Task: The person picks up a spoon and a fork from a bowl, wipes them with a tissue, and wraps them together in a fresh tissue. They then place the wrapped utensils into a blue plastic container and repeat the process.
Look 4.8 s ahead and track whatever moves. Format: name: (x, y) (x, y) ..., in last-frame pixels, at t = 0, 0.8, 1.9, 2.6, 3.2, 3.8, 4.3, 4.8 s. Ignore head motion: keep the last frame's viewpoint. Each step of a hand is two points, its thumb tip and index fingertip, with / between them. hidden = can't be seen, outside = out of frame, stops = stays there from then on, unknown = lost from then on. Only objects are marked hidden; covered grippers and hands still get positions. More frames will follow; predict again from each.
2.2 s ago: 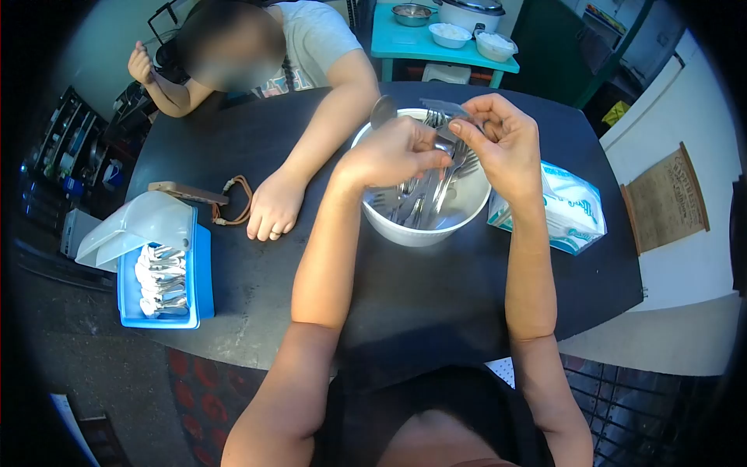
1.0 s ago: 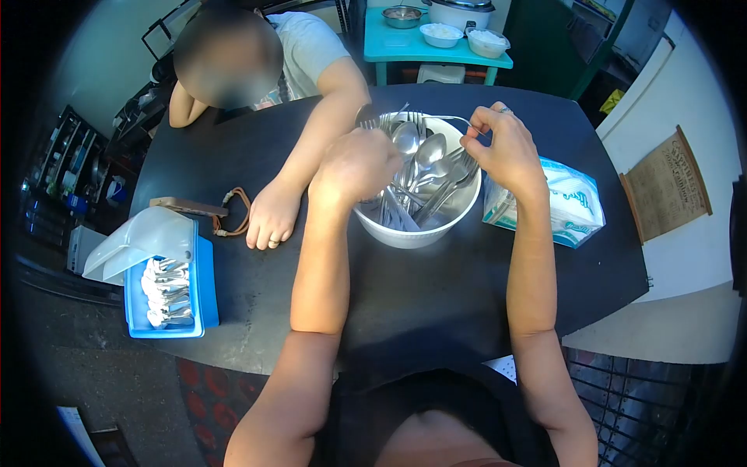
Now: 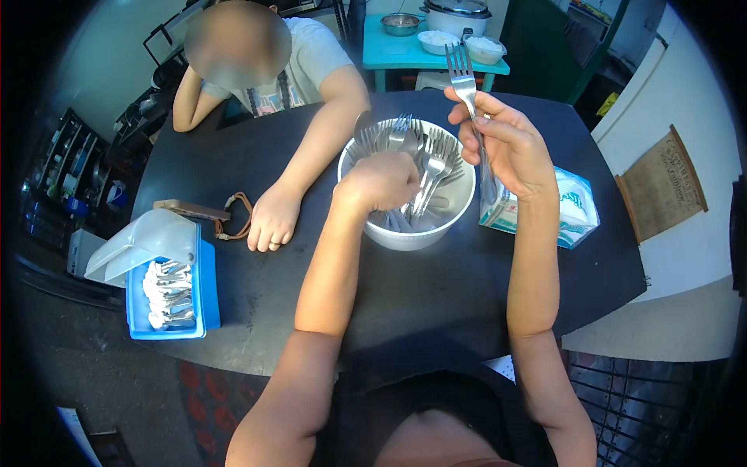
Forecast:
metal fork: (475, 126) (460, 116) (428, 151) (430, 158) (459, 213) (463, 212) (485, 185) (447, 179)
metal spoon: hidden hidden hidden hidden hidden hidden (422, 136) (387, 170)
left hand: (411, 187)/(411, 187) (407, 179)/(414, 182) (386, 164)/(394, 160) (377, 170)/(392, 162) (437, 159)/(439, 146) (430, 161)/(443, 160) (424, 88)/(419, 83) (372, 94)/(390, 112)
right hand: (474, 114)/(449, 92) (457, 125)/(452, 113) (436, 154)/(439, 148) (446, 162)/(441, 156) (469, 204)/(450, 189) (471, 208)/(457, 204) (484, 190)/(455, 161) (449, 143)/(404, 118)

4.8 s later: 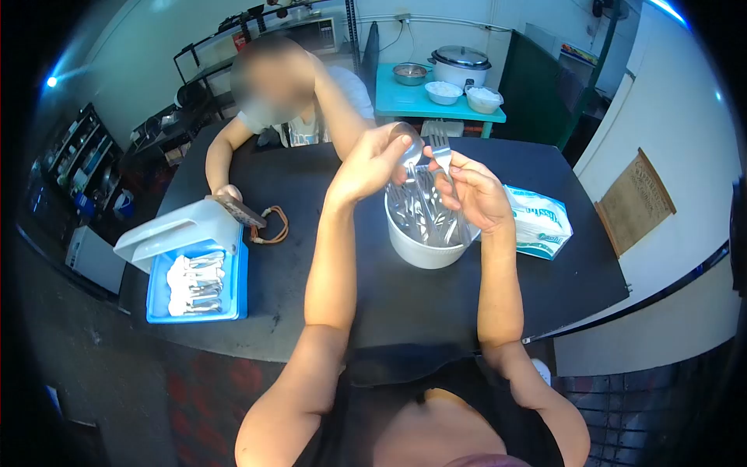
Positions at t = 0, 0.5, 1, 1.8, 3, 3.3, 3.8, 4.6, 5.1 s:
metal fork: (452, 184) (448, 171) (473, 156) (379, 165) (474, 247) (486, 266) (496, 317) (497, 303) (565, 235)
metal spoon: (417, 177) (395, 182) (380, 149) (377, 161) (470, 244) (484, 265) (497, 315) (499, 299) (565, 231)
left hand: (412, 132)/(420, 144) (388, 140)/(399, 139) (367, 120)/(375, 115) (368, 120)/(378, 118) (464, 216)/(488, 212) (491, 241)/(508, 237) (516, 292)/(522, 294) (522, 259)/(528, 263) (525, 265)/(532, 233)
right hand: (453, 162)/(427, 149) (446, 147)/(440, 134) (474, 148)/(473, 124) (472, 207)/(470, 199) (478, 240)/(490, 224) (494, 248)/(498, 254) (499, 313)/(472, 319) (504, 304)/(484, 308) (546, 242)/(556, 239)

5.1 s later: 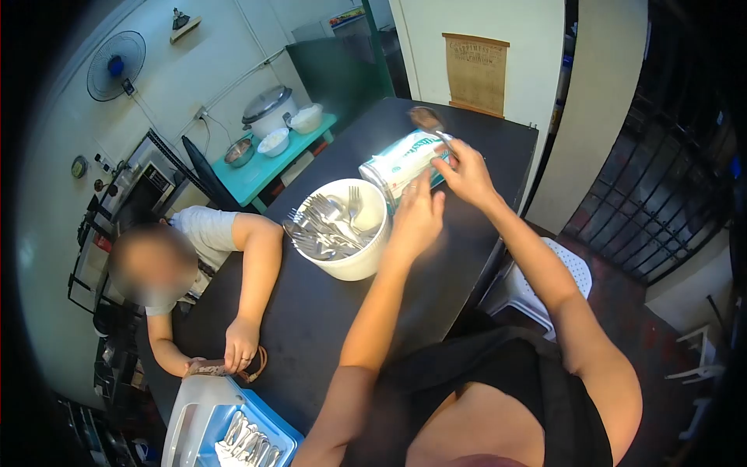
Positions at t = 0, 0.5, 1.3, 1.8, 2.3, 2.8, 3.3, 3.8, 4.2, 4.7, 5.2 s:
metal fork: (445, 139) (395, 122) (371, 105) (371, 99) (394, 65) (421, 78) (433, 198) (446, 209) (455, 202) (473, 309) (479, 301)
metal spoon: (442, 137) (391, 121) (368, 107) (367, 99) (392, 65) (418, 78) (431, 199) (443, 208) (452, 202) (471, 308) (478, 300)
white tissue sheet: hidden (395, 143) (393, 131) (395, 126) (414, 113) (477, 114) (447, 257) (428, 261) (429, 262) (427, 259) (431, 263)
left hand: (440, 188)/(422, 163) (430, 167)/(416, 144) (420, 164)/(405, 133) (429, 153)/(410, 142) (428, 151)/(419, 147) (420, 146)/(418, 135) (431, 244)/(406, 205) (408, 253)/(411, 235) (439, 275)/(424, 247) (431, 244)/(430, 226) (446, 271)/(439, 240)
right hand: (438, 158)/(442, 149) (401, 132)/(398, 126) (388, 102)/(385, 100) (384, 97)/(381, 97) (409, 65)/(409, 63) (436, 77)/(436, 74) (437, 205)/(443, 199) (449, 218)/(453, 215) (460, 220)/(458, 206) (464, 292)/(453, 284) (467, 287)/(463, 280)

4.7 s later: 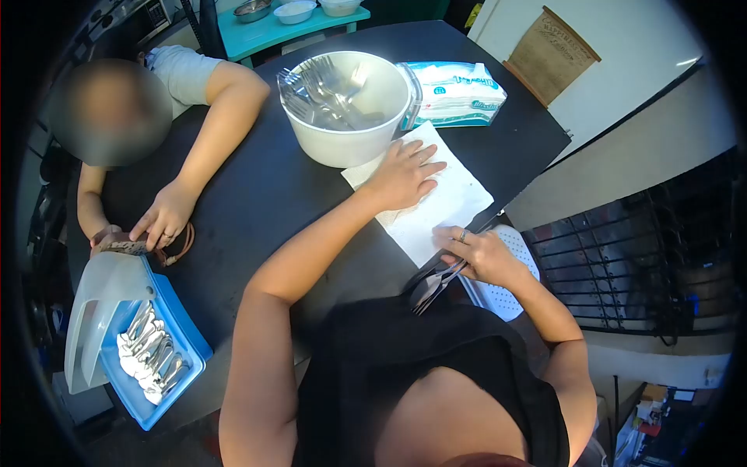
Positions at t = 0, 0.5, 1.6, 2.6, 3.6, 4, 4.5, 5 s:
metal fork: (451, 276) (462, 272) (432, 163) (427, 158) (476, 200) (484, 203) (426, 192) (429, 190)
metal spoon: (448, 273) (461, 270) (429, 162) (424, 157) (476, 198) (484, 201) (423, 189) (426, 187)
white tissue sheet: (423, 196) (427, 204) (415, 192) (413, 193) (421, 190) (421, 191) (407, 194) (403, 199)
left hand: (432, 183)/(439, 162) (436, 219)/(444, 183) (393, 196)/(382, 201) (391, 191)/(393, 182) (402, 197)/(392, 178) (399, 201)/(392, 179) (380, 199)/(384, 176) (340, 221)/(347, 195)
right hand: (448, 253)/(441, 239) (455, 249)/(455, 241) (432, 171)/(434, 170) (426, 162)/(437, 165) (484, 203)/(488, 201) (498, 204)/(493, 187) (440, 189)/(416, 175) (442, 188)/(418, 175)

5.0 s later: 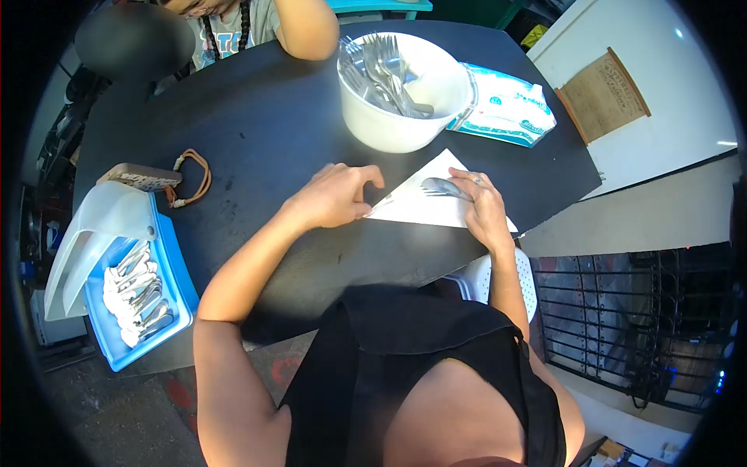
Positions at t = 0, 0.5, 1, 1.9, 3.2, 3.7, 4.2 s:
metal fork: (462, 196) (492, 195) (468, 216) (457, 224) (473, 232) (468, 226) (468, 228)
metal spoon: (460, 193) (490, 192) (454, 217) (456, 222) (473, 231) (467, 223) (467, 226)
white tissue sheet: (437, 200) (454, 197) (454, 195) (454, 195) (458, 197) (457, 203) (449, 206)
left hand: (368, 205)/(381, 181) (435, 212)/(438, 206) (445, 203)/(435, 198) (450, 175)/(436, 189) (447, 232)/(446, 227) (443, 194)/(452, 175) (439, 171)/(441, 157)
right hand: (476, 198)/(455, 179) (493, 198)/(483, 185) (462, 220)/(448, 224) (463, 236)/(462, 219) (483, 249)/(481, 230) (479, 242)/(474, 226) (479, 249)/(474, 230)

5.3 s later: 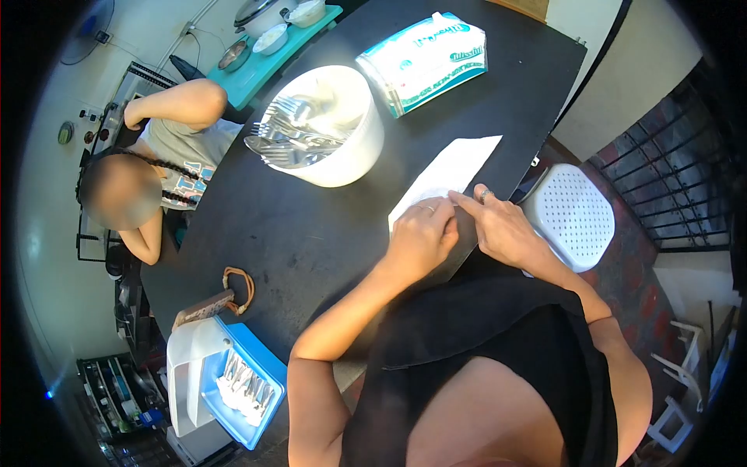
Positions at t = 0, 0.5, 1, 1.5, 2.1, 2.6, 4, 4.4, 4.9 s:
metal fork: hidden hidden (439, 196) hidden hidden hidden (196, 89) (209, 115) hidden
metal spoon: hidden hidden (439, 196) hidden hidden hidden (187, 85) (204, 113) hidden
white tissue sheet: (440, 184) (437, 181) (407, 174) (384, 178) (351, 168) (287, 165) (204, 119) (207, 147) (225, 177)
left hand: (449, 218)/(449, 206) (434, 173)/(426, 164) (403, 168)/(392, 159) (380, 159)/(378, 148) (319, 160)/(316, 152) (265, 155)/(249, 138) (192, 190)/(176, 167) (191, 175)/(193, 162) (207, 195)/(212, 186)
right hand: (480, 217)/(458, 189) (478, 217)/(456, 188) (424, 166)/(414, 138) (426, 163)/(409, 158) (353, 157)/(366, 143) (291, 135)/(278, 123) (228, 155)/(228, 153) (209, 180)/(134, 161) (269, 172)/(196, 187)

